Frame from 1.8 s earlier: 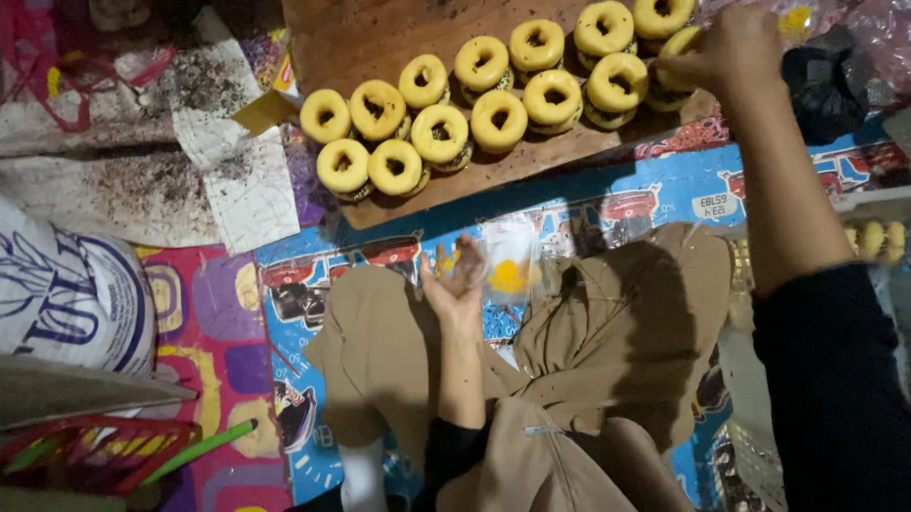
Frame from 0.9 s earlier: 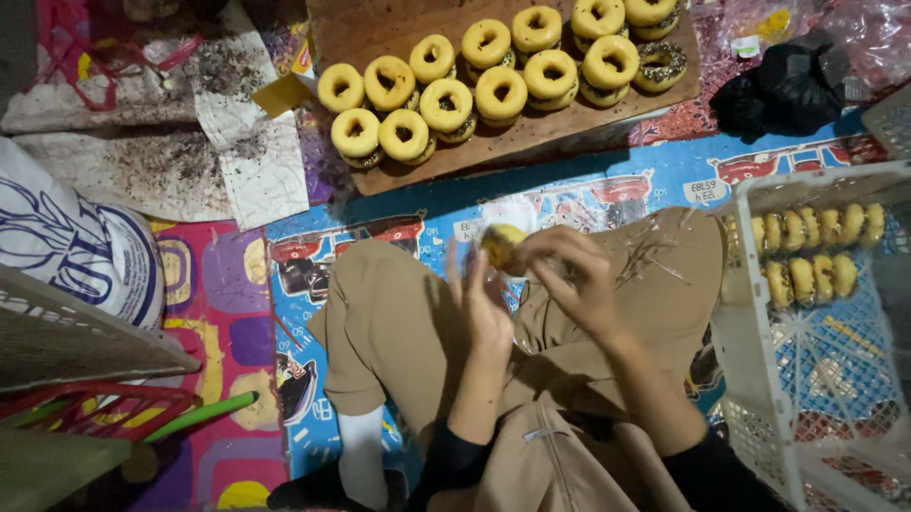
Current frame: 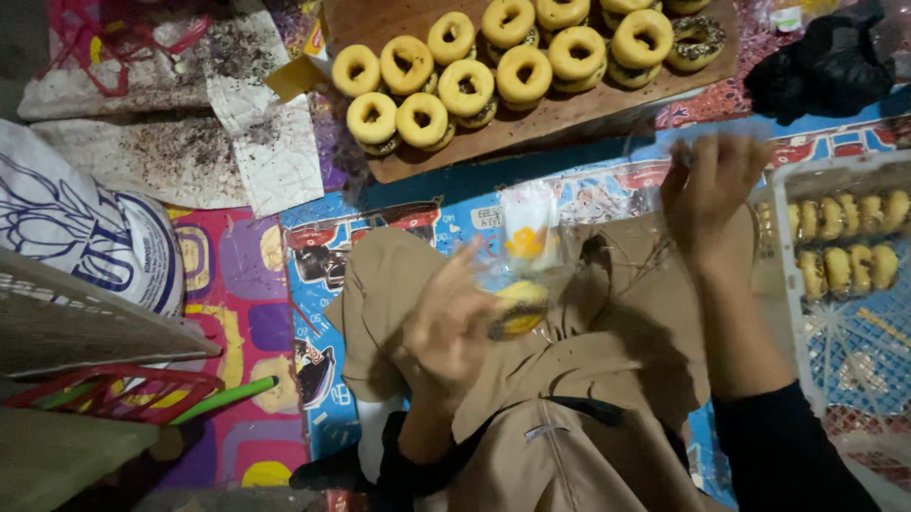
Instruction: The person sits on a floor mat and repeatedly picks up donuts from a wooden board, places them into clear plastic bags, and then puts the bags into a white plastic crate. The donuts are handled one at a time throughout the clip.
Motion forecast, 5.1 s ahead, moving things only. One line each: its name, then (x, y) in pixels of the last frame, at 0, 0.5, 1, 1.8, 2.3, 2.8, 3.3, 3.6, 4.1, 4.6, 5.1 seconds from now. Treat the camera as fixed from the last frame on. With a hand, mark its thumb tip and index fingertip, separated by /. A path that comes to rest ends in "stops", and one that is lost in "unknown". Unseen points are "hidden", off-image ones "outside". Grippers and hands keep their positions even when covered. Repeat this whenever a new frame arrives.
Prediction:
yellow donut with chocolate sprinkles: (518, 309) (432, 273) (462, 219) stops
yellow donut with chocolate sprinkles: (642, 38) (642, 38) (642, 38) (642, 38) (621, 92) (472, 213) (503, 233) (566, 308) (536, 273) (470, 255) (447, 248)
clear plastic bag with yellow logo: (518, 296) (432, 277) (462, 222) (467, 215) stops
clear plastic bag with yellow logo: hidden hidden (518, 253) (536, 207) (479, 207) (466, 209) (503, 239) (563, 304) (541, 272) (470, 255) (445, 252)
left hand: (501, 297)/(494, 295) (409, 271)/(399, 277) (459, 226)/(439, 207) (500, 186)/(511, 189) (444, 196)/(463, 190) (441, 207)/(453, 173) (475, 234)/(474, 210) (543, 273)/(530, 267) (531, 304)/(535, 288) (447, 239)/(443, 235) (428, 255)/(420, 263)
right hand: (649, 171)/(656, 161) (449, 273)/(456, 291) (522, 234)/(522, 221) (568, 238)/(541, 210) (606, 120)/(641, 59) (503, 236)/(507, 220) (525, 259)/(521, 244) (581, 256)/(561, 232) (561, 310)/(553, 300) (496, 254)/(498, 244) (511, 237)/(516, 237)

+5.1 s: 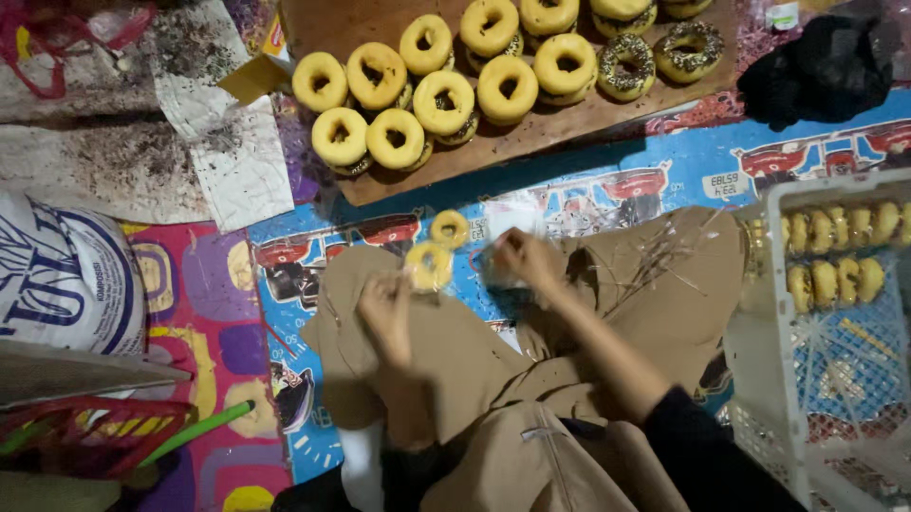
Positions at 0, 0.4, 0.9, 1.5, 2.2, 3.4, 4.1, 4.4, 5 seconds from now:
yellow donut with chocolate sprinkles: (428, 266) (447, 214) stops
yellow donut with chocolate sprinkles: (688, 51) (688, 51) (688, 51) (689, 89) (524, 255) (574, 321) (490, 316) (536, 314) (496, 357)
clear plastic bag with yellow logo: (427, 270) (447, 216) stops
clear plastic bag with yellow logo: hidden (506, 249) (603, 211) (451, 224) (508, 237) (562, 301) (506, 299) (528, 297) (502, 324)
left hand: (409, 273)/(400, 280) (440, 233)/(411, 224) (597, 273)/(595, 240) (413, 216)/(430, 200) (485, 225)/(506, 171) (563, 335)/(565, 324) (500, 334)/(497, 324) (527, 324)/(518, 338) (474, 331)/(454, 331)
right hand: (497, 246)/(501, 244) (503, 235)/(502, 230) (582, 252)/(595, 196) (657, 118)/(727, 67) (543, 260)/(578, 199) (586, 317)/(576, 300) (547, 310)/(554, 302) (540, 328)/(537, 322) (625, 252)/(621, 205)

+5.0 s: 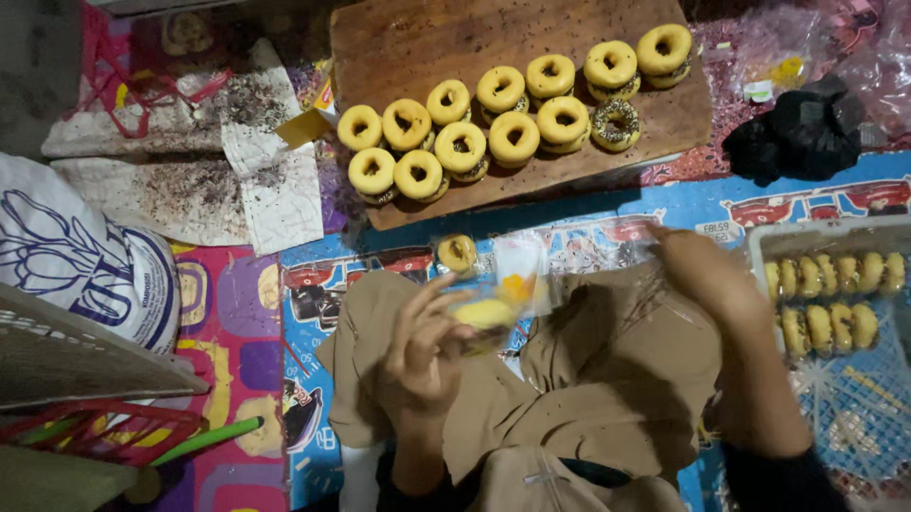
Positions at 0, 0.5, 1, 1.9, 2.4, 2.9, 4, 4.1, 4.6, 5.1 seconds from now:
yellow donut with chocolate sprinkles: hidden hidden hidden hidden hidden hidden (441, 392) (441, 417) (594, 368) outside
yellow donut with chocolate sprinkles: (457, 253) (457, 253) (457, 253) (457, 253) (457, 253) (457, 253) (431, 378) (430, 402) (577, 346) outside
yellow donut with chocolate sprinkles: (484, 316) (465, 368) (454, 384) (428, 367) (388, 301) (409, 368) (430, 360) (424, 387) (580, 328) outside
clear plastic bag with yellow logo: hidden hidden hidden hidden hidden hidden (435, 395) (435, 417) (562, 365) outside
clear plastic bag with yellow logo: (457, 255) (457, 255) (457, 255) (457, 255) (457, 255) (457, 255) (429, 379) (428, 402) (560, 345) (903, 320)
clear plastic bag with yellow logo: (494, 306) (472, 374) (469, 401) (444, 380) (403, 304) (411, 372) (425, 362) (420, 387) (554, 326) (899, 319)
left hand: (470, 312)/(453, 309) (454, 341)/(451, 338) (441, 365)/(450, 355) (415, 326)/(427, 336) (378, 319)/(374, 317) (390, 382)/(393, 392) (436, 414)/(387, 348) (418, 436)/(386, 363) (507, 394)/(510, 300) (509, 317)/(499, 291)
right hand: (608, 269)/(603, 229) (499, 384)/(474, 356) (457, 344)/(455, 343) (450, 328)/(452, 331) (434, 295)/(431, 292) (455, 343)/(453, 353) (440, 416)/(423, 344) (437, 435)/(411, 366) (558, 377)/(551, 323) (892, 323)/outside

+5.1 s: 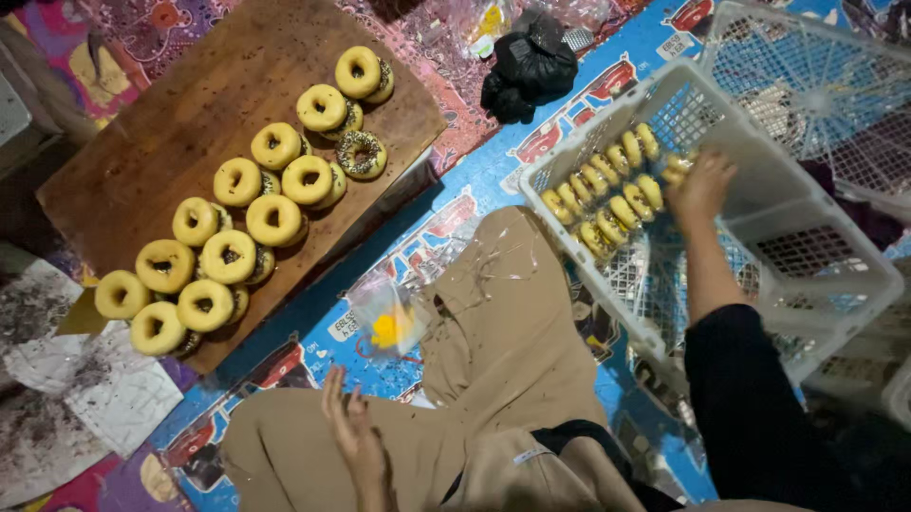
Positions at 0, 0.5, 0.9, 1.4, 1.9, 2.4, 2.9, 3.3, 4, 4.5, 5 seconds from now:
yellow donut with chocolate sprinkles: (675, 175) (662, 189) (648, 203) stops
yellow donut with chocolate sprinkles: (672, 176) (653, 193) (635, 209) stops
yellow donut with chocolate sprinkles: (362, 155) (362, 155) (362, 155) (362, 155) (362, 155) (362, 155) (351, 205) (298, 371) (320, 382) (352, 466) (303, 443)
clear plastic bag with yellow logo: hidden hidden (373, 330) (370, 339) (388, 310) (368, 297) (294, 359) (285, 373) (314, 388) (344, 472) (285, 450)
left hand: (354, 399)/(342, 371) (344, 383)/(327, 370) (382, 345)/(351, 334) (349, 333)/(316, 329) (347, 326)/(350, 327) (338, 303)/(350, 290) (257, 380)/(270, 349) (269, 383)/(258, 341) (292, 384)/(307, 347) (342, 414)/(327, 395) (294, 482)/(281, 489)
right hand: (670, 181)/(706, 141) (622, 198)/(675, 148) (378, 327)/(366, 302) (387, 326)/(382, 330) (426, 301)/(403, 282) (393, 357)/(367, 324) (344, 229)/(359, 159) (321, 394)/(284, 311) (327, 389)/(310, 337) (340, 418)/(290, 370) (342, 397)/(336, 398)

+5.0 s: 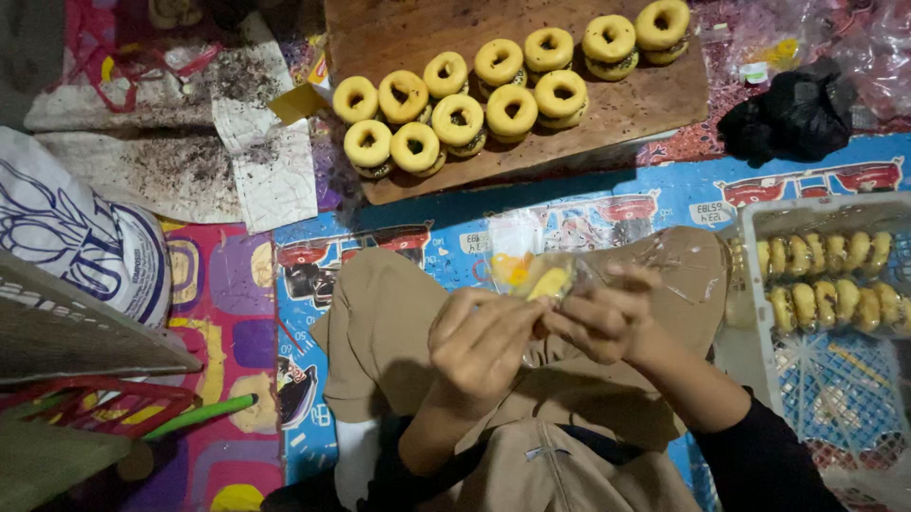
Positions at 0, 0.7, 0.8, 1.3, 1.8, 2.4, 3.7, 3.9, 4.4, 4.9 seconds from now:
yellow donut with chocolate sprinkles: (549, 284) (421, 283) (424, 305) (454, 245) (457, 233) stops
yellow donut with chocolate sprinkles: (559, 94) (559, 94) (559, 94) (559, 94) (559, 94) (558, 125) (554, 289) (547, 288) (479, 337) (435, 318)
clear plastic bag with yellow logo: (538, 280) (422, 288) (426, 309) (455, 246) (456, 235) stops
clear plastic bag with yellow logo: hidden hidden hidden (508, 275) (550, 217) (448, 239) (552, 292) (548, 289) (482, 329) (435, 321)
left hand: (535, 308)/(535, 304) (403, 293)/(393, 308) (402, 312)/(397, 323) (443, 246)/(426, 240) (520, 256)/(494, 233) (417, 239)/(441, 225) (557, 319)/(555, 307) (526, 298)/(521, 295) (446, 287)/(441, 283) (401, 321)/(398, 328)
right hand: (560, 277)/(563, 274) (449, 290)/(453, 294) (456, 313)/(458, 313) (513, 275)/(506, 269) (541, 261)/(551, 219) (550, 152)/(570, 118) (577, 308)/(571, 291) (545, 317)/(547, 306) (545, 299)/(528, 268) (475, 290)/(472, 294)

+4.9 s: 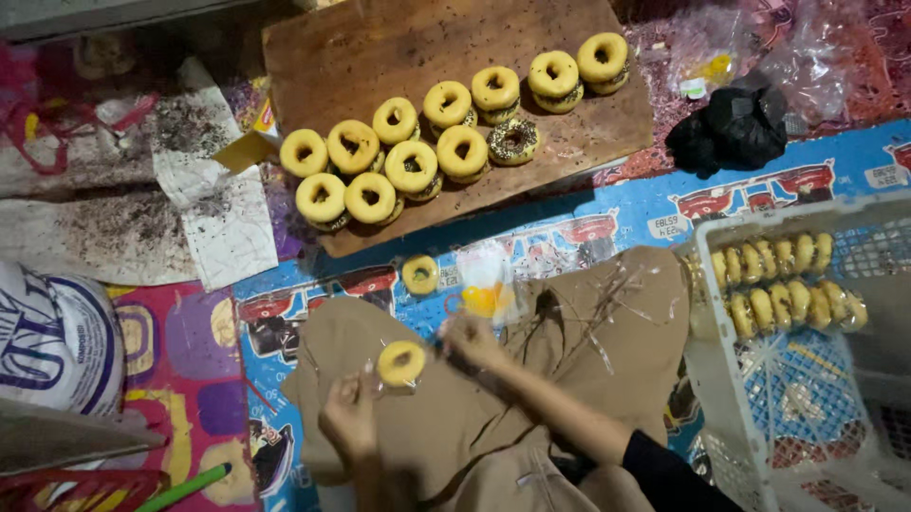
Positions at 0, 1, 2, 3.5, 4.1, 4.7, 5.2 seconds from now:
yellow donut with chocolate sprinkles: (401, 363) (427, 386) (398, 312) (390, 270) (390, 270) (390, 270) hidden
yellow donut with chocolate sprinkles: (512, 141) (512, 141) (512, 141) (512, 141) (488, 146) (439, 280) (413, 304)
clear plastic bag with yellow logo: (401, 368) (425, 389) (399, 316) (390, 271) (390, 271) (390, 271) hidden
clear plastic bag with yellow logo: hidden hidden hidden (528, 258) (382, 294) (445, 276) (424, 292)
left hand: (367, 367)/(365, 374) (392, 337)/(385, 340) (375, 317)/(367, 325) (523, 307)/(517, 281) (348, 294)/(365, 278) (400, 276)/(413, 240) (448, 292)/(442, 230)
right hand: (441, 326)/(439, 330) (433, 343)/(434, 348) (440, 309)/(440, 288) (521, 301)/(515, 260) (492, 182)/(511, 130) (464, 301)/(475, 253) (529, 312)/(515, 300)

